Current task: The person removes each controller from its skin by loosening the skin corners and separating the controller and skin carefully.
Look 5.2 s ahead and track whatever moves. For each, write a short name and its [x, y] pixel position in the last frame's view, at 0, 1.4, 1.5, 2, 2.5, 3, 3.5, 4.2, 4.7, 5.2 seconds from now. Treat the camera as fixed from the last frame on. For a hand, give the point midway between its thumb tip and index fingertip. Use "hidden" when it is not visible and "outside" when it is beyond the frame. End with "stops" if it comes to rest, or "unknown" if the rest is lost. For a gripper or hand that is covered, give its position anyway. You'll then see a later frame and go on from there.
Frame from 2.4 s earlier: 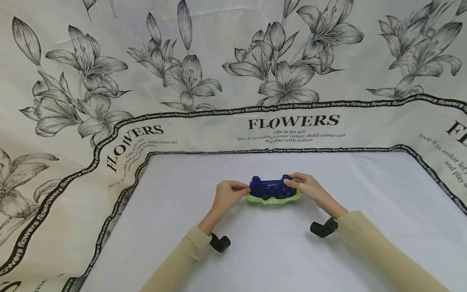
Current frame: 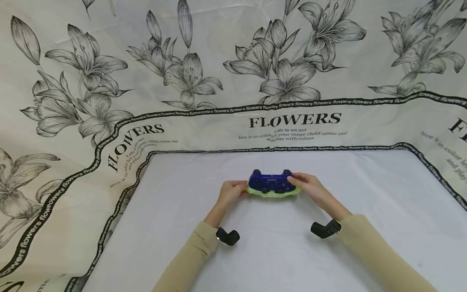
right hand: [296, 175] [304, 189] stops

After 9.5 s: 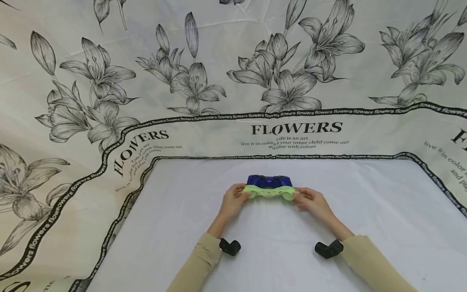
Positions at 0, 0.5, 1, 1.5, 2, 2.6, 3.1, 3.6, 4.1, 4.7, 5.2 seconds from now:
light green silicone controller skin: [269, 192] [269, 191] [269, 196] [269, 194] [269, 194] [269, 197] [268, 198] [267, 196] [266, 198] [266, 199] [265, 202]
left hand: [256, 188] [256, 190] [255, 193] [256, 192] [255, 191] [255, 196] [253, 196] [253, 194] [253, 196] stops
right hand: [300, 191] [299, 191] [297, 195] [299, 193] [298, 194] [297, 198] [295, 199] [295, 197] [293, 199] [294, 200] [292, 203]

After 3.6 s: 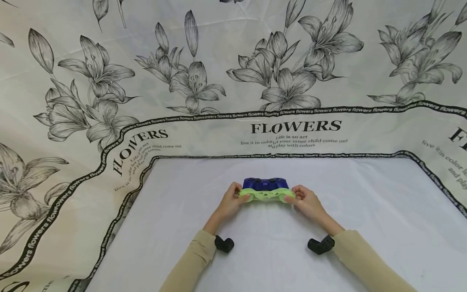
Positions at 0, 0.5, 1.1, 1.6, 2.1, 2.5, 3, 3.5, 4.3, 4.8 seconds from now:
light green silicone controller skin: [267, 195] [266, 197] [266, 198] [265, 201] [263, 201] [263, 201] stops
right hand: [295, 196] [293, 198] [294, 198] [292, 201] [290, 203] [290, 204] [290, 204] [286, 205] stops

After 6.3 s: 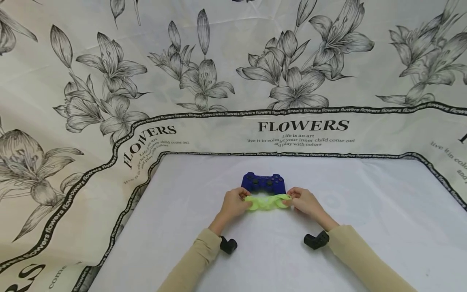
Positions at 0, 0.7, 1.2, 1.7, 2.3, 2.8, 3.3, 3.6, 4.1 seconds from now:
light green silicone controller skin: [268, 203] [272, 204] [273, 206] [271, 199] [273, 195] [273, 200] [275, 201] [276, 198] [279, 200]
left hand: [258, 199] [263, 199] [264, 204] [262, 201] [264, 193] [263, 194] [263, 196] [267, 194] [269, 193]
right hand: [291, 198] [295, 199] [297, 200] [296, 195] [298, 189] [298, 190] [295, 197] [297, 194] [300, 192]

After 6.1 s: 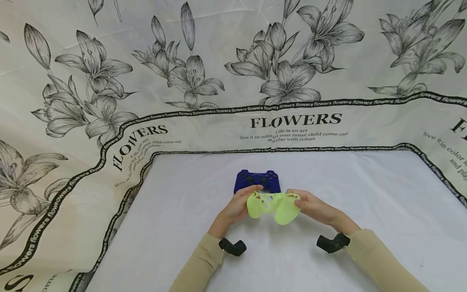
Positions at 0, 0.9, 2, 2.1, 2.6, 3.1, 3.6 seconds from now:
light green silicone controller skin: [273, 204] [272, 199] [271, 203] [270, 201] [271, 203] [282, 205] [292, 198]
left hand: [266, 187] [269, 192] [263, 196] [263, 195] [264, 192] [268, 199] [276, 193]
right hand: [294, 200] [295, 188] [300, 198] [299, 198] [296, 202] [309, 197] [320, 190]

